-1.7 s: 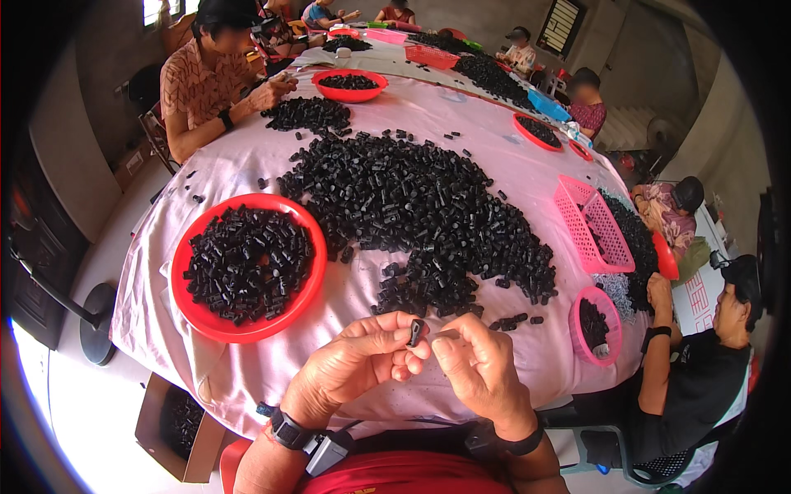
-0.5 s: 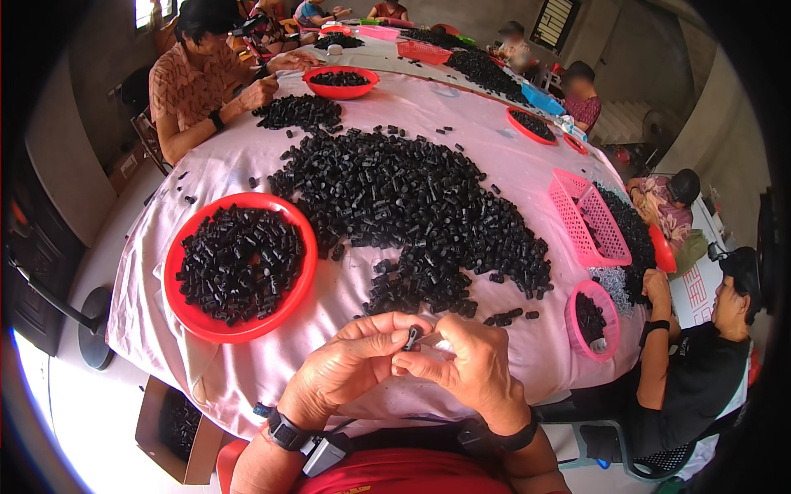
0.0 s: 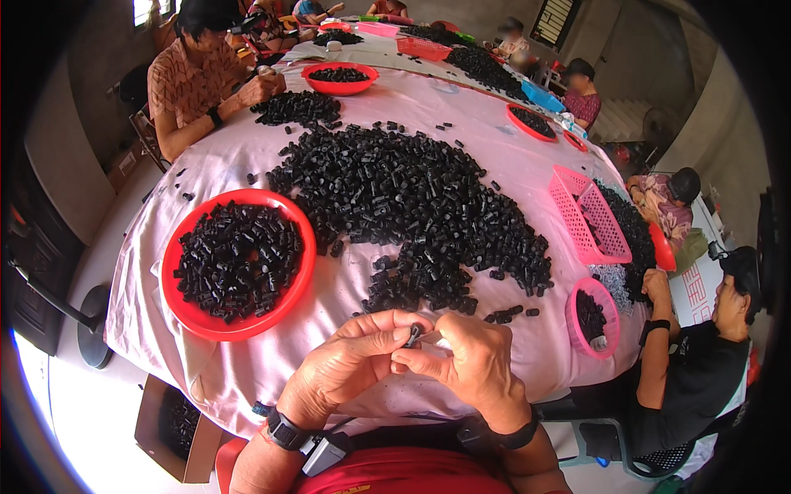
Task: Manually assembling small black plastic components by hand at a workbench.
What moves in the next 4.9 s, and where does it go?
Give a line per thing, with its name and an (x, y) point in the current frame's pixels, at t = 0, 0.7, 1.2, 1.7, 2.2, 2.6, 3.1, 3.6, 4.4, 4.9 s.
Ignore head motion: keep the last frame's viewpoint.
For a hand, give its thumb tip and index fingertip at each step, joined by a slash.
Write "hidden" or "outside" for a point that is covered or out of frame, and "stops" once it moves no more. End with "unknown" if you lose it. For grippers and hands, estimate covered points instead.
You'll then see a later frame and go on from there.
small blade with white handle: (439, 342) (438, 343) (437, 342) (437, 341) (437, 342) (453, 339) (448, 339) (445, 346) (435, 348) (456, 342)
left hand: (401, 329)/(425, 322) (401, 330)/(423, 322) (400, 329)/(421, 323) (402, 328)/(423, 322) (401, 327)/(422, 321) (394, 327)/(417, 319) (392, 323)/(412, 311) (395, 331)/(415, 326) (403, 333)/(421, 331) (401, 333)/(420, 335)
right hand: (398, 355)/(438, 337) (401, 355)/(443, 343) (397, 357)/(444, 346) (400, 355)/(443, 344) (397, 354)/(437, 341) (415, 348)/(426, 321) (417, 345)/(427, 320) (399, 361)/(435, 344) (393, 364)/(432, 346) (415, 342)/(437, 335)

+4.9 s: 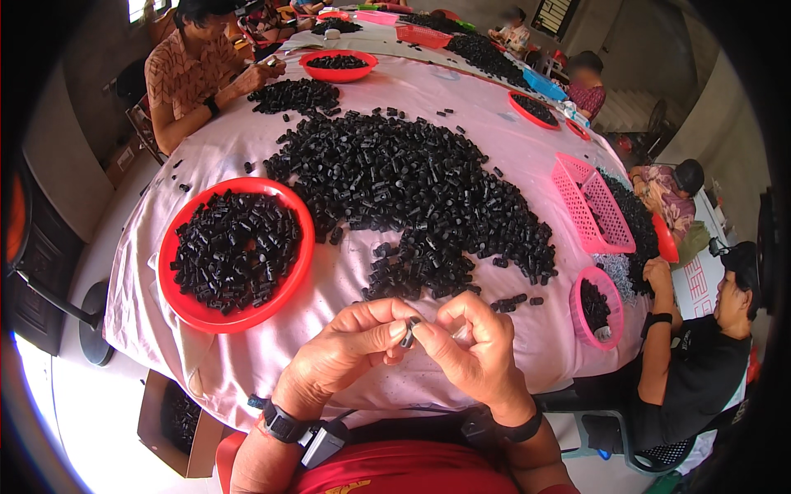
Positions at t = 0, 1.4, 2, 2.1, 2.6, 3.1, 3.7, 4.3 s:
small black plastic component: hidden (355, 310) (400, 318) (399, 318) (409, 328) (417, 336) (407, 324) hidden
small blade with white handle: (459, 332) (443, 334) (438, 338) (440, 339) (458, 331) (460, 326) (436, 328) (436, 329)
left hand: (402, 322)/(422, 324) (361, 319)/(350, 307) (388, 317)/(396, 300) (388, 316)/(400, 296) (398, 324)/(408, 317) (408, 329)/(420, 327) (394, 313)/(416, 310) unknown
right hand: (417, 332)/(439, 324) (409, 334)/(425, 329) (404, 339)/(414, 329) (407, 343)/(415, 331) (422, 330)/(429, 331) (425, 321)/(435, 329) (397, 348)/(428, 330) (398, 347)/(431, 327)

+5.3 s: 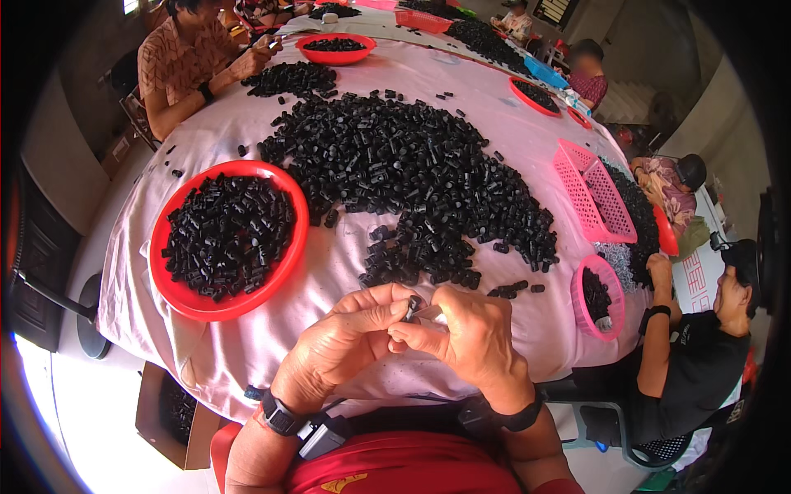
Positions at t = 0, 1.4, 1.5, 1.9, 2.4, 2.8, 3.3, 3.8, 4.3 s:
small blade with white handle: (436, 316) (454, 324) (451, 326) (443, 320) (436, 316) stops
left hand: (401, 299)/(423, 295) (381, 288)/(408, 281) (386, 292)/(410, 282) (392, 298)/(413, 291) (396, 303)/(418, 298) (401, 302)/(419, 298) (398, 298)/(414, 299) stops
right hand: (395, 330)/(441, 317) (414, 324)/(426, 298) (408, 325)/(422, 304) (394, 334)/(430, 315) (390, 336)/(428, 312) (390, 335)/(433, 314) (388, 334)/(427, 314) stops

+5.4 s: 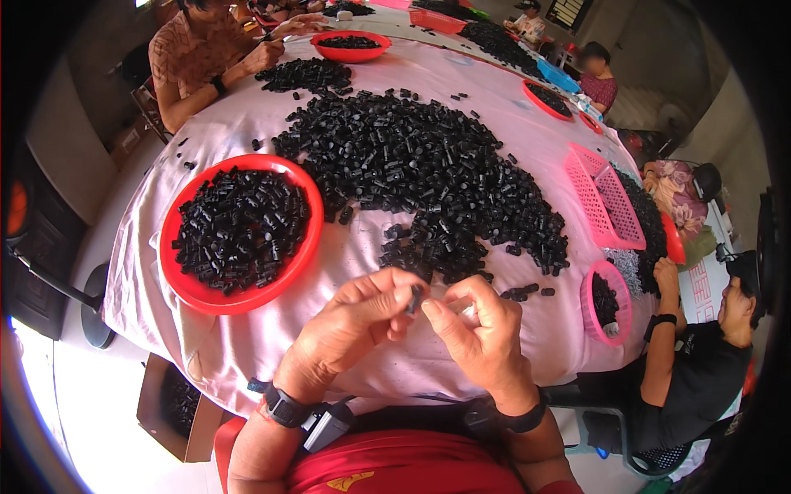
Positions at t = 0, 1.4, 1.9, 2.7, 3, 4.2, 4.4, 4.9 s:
small black plastic component: hidden (391, 284) (413, 306) (409, 298) (413, 298) (422, 313) (421, 312) (413, 296)
small blade with white handle: (467, 315) (452, 314) (444, 323) (452, 320) (449, 323) (468, 313) (467, 313) (456, 316)
left hand: (400, 285)/(416, 285) (386, 298)/(389, 277) (407, 291)/(419, 282) (398, 290)/(419, 278) (401, 287)/(420, 276) (410, 310)/(423, 309) (412, 307)/(424, 307) (401, 290)/(421, 285)
right hand: (425, 307)/(447, 304) (419, 309)/(440, 311) (403, 325)/(421, 310) (408, 324)/(427, 310) (410, 321)/(424, 308) (431, 306)/(441, 308) (429, 306)/(439, 306) (411, 322)/(434, 312)

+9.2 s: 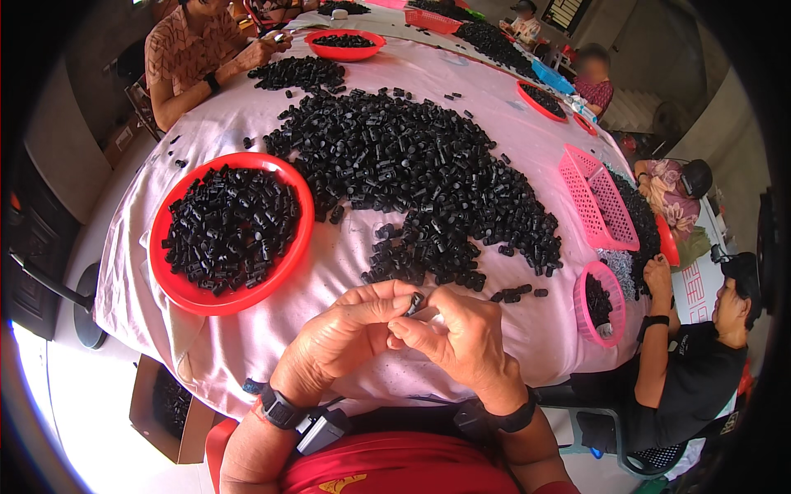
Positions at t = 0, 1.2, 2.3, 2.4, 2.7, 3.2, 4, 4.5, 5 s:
right hand: (396, 322)/(421, 310) (393, 324)/(420, 311) (400, 330)/(427, 313) (400, 330)/(428, 313) (400, 328)/(432, 310) (400, 329)/(433, 312) (401, 328)/(440, 316) stops

